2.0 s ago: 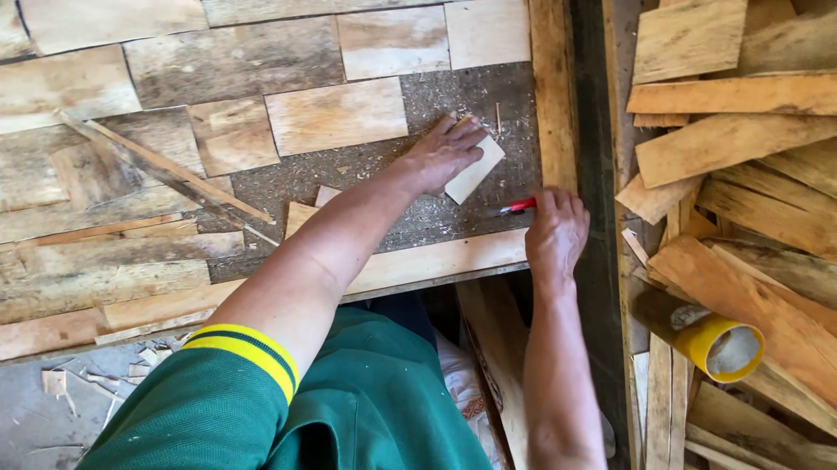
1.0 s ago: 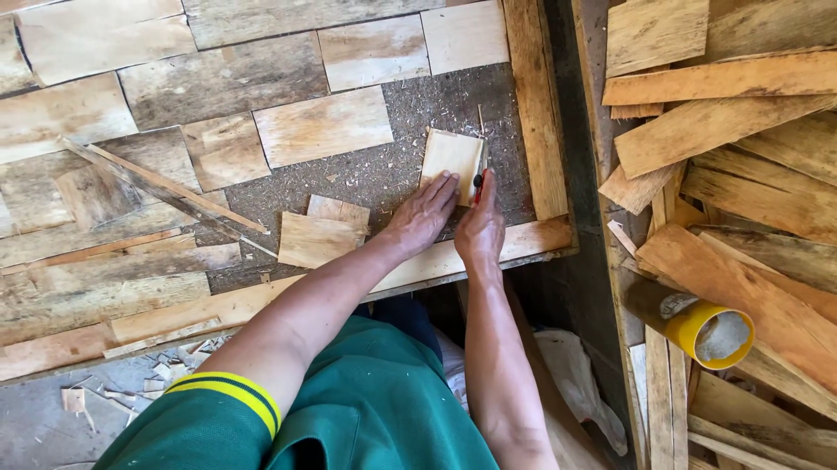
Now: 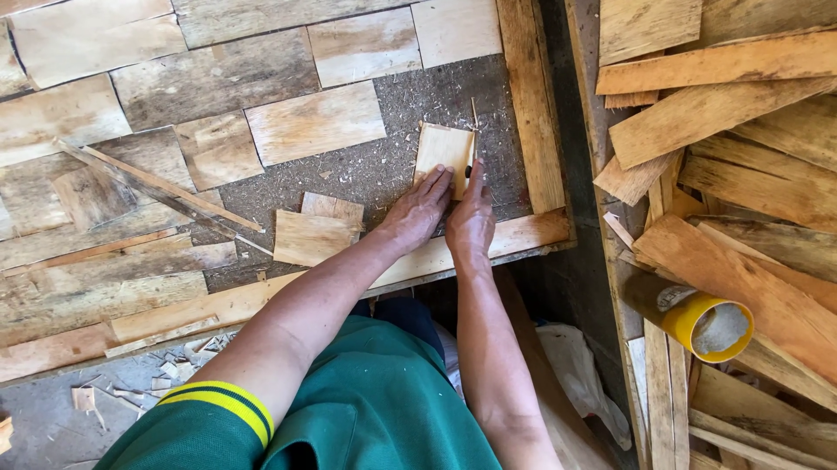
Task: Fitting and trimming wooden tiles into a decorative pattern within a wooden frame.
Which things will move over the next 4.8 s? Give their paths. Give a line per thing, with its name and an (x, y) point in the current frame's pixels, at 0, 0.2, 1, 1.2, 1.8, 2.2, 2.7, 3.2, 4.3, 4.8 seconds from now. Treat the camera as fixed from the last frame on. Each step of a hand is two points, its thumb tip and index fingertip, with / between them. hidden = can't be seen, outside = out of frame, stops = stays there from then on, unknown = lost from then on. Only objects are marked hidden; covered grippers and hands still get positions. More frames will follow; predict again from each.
red utility knife: (469, 174) (470, 174) (467, 174) (471, 172) (468, 173) (466, 179) (464, 181) (464, 186) (460, 198) (459, 197)
right hand: (466, 200)/(482, 160) (456, 203)/(483, 160) (462, 204)/(481, 158) (474, 185)/(483, 155) (473, 187)/(481, 155) (470, 193)/(478, 162) (470, 199)/(478, 167) (470, 204)/(476, 172) (465, 216)/(473, 184) (464, 217)/(473, 187)

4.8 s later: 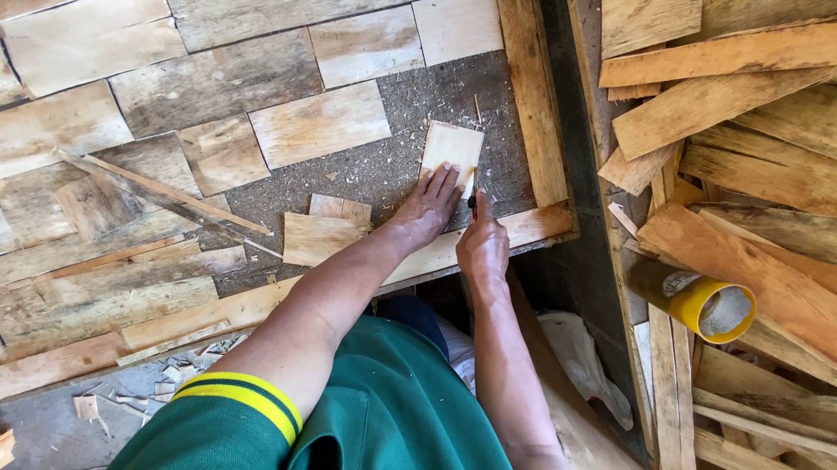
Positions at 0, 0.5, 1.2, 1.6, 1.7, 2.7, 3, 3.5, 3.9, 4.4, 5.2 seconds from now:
small pale wooden tile: (450, 158) (453, 154) (456, 150) (456, 152) (459, 149) (461, 163) (465, 164) (470, 178) (445, 178) (437, 179) (418, 199)
red utility knife: (472, 205) (472, 211) (472, 223) (483, 230) (493, 213) (515, 158) (533, 169) stops
left hand: (442, 208)/(461, 181) (440, 206)/(464, 181) (443, 208)/(465, 179) (445, 208)/(467, 177) (445, 206)/(468, 177) (450, 196)/(430, 163) (448, 191)/(442, 181) (451, 187)/(449, 186) (425, 190)/(426, 191) (415, 188)/(414, 191) (404, 238)/(396, 214)
right hand: (474, 222)/(482, 192) (475, 227)/(481, 197) (473, 243)/(479, 213) (485, 246)/(490, 222) (491, 231)/(499, 205) (498, 191)/(505, 159) (485, 192)/(496, 182) (484, 190)/(484, 188) (483, 162)/(489, 159) (501, 145)/(493, 148) (457, 132)/(461, 117)

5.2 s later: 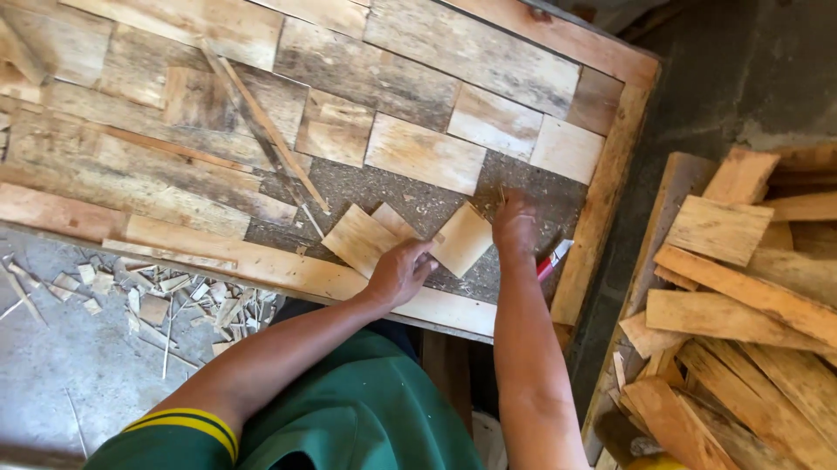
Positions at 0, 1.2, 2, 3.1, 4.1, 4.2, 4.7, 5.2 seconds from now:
small pale wooden tile: (462, 239) (414, 251) (463, 253) (521, 188) stops
left hand: (433, 263)/(435, 241) (125, 319)/(149, 321) (356, 199)/(341, 172) (482, 204)/(491, 181) (476, 200)/(489, 184) stops
right hand: (502, 203)/(511, 194) (406, 242)/(399, 216) (480, 244)/(461, 223) (524, 218)/(538, 167) (547, 206)/(550, 198) (546, 206)/(549, 198) (547, 208)/(549, 199) (548, 193)/(552, 187)

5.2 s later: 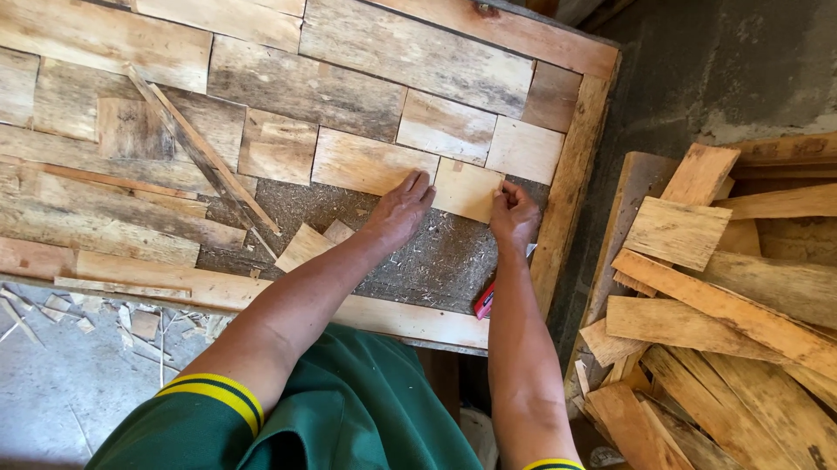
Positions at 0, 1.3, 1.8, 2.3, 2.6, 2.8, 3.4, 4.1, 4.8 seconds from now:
left hand: (413, 205)/(430, 185) (415, 203)/(427, 191) (412, 207)/(428, 192) (393, 201)/(413, 154) (389, 202)/(414, 150) (387, 200)/(413, 149) (387, 202)/(413, 150) (388, 200)/(415, 150) (275, 199)/(267, 171)
right hand: (497, 191)/(502, 184) (495, 191)/(499, 187) (492, 190)/(498, 187) (492, 189)/(499, 187) (492, 190)/(499, 190) (493, 191)/(499, 190) (492, 194)/(498, 190) (496, 190)/(500, 187) (503, 223)/(508, 217)

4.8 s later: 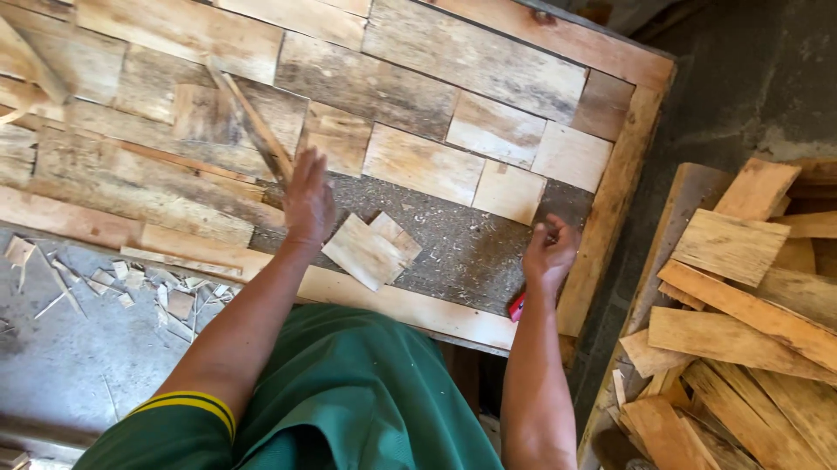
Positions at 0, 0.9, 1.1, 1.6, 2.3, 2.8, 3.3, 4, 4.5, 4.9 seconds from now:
left hand: (326, 184)/(322, 156) (353, 197)/(351, 167) (353, 197)/(351, 168) (356, 196)/(354, 165) (359, 198)/(353, 163) (357, 199)/(353, 162) (355, 248)/(343, 211) (351, 266)/(338, 225) stops
right hand: (542, 226)/(549, 220) (450, 213)/(467, 176) (455, 210)/(467, 176) (478, 224)/(512, 185) (502, 226)/(531, 193) (502, 227)/(529, 195) (465, 246)/(471, 224) (442, 281)/(454, 259) stops

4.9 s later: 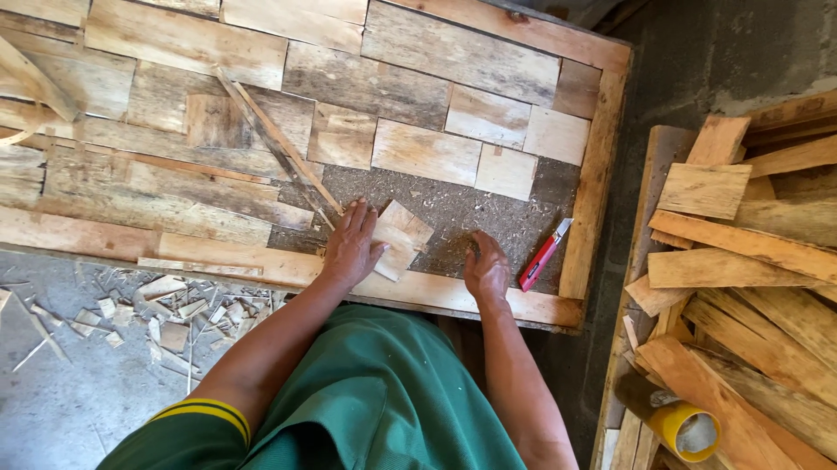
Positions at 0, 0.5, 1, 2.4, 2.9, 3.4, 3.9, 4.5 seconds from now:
small pale wooden tile: (506, 171) (506, 171) (506, 171) (505, 170) (505, 166) (508, 180) (511, 199) (515, 208)
left hand: (388, 244)/(371, 208) (387, 246)/(372, 210) (388, 246)/(372, 210) (391, 241)/(375, 204) (442, 211)/(440, 169) (442, 209)/(442, 170) (439, 205)/(444, 166) (449, 212)/(450, 173)
right hand: (471, 251)/(476, 234) (471, 251)/(476, 235) (472, 252)/(476, 234) (498, 188)/(547, 176) (486, 178)/(551, 167) (520, 193)/(536, 188) (522, 224)/(525, 224) (538, 225)/(521, 197)

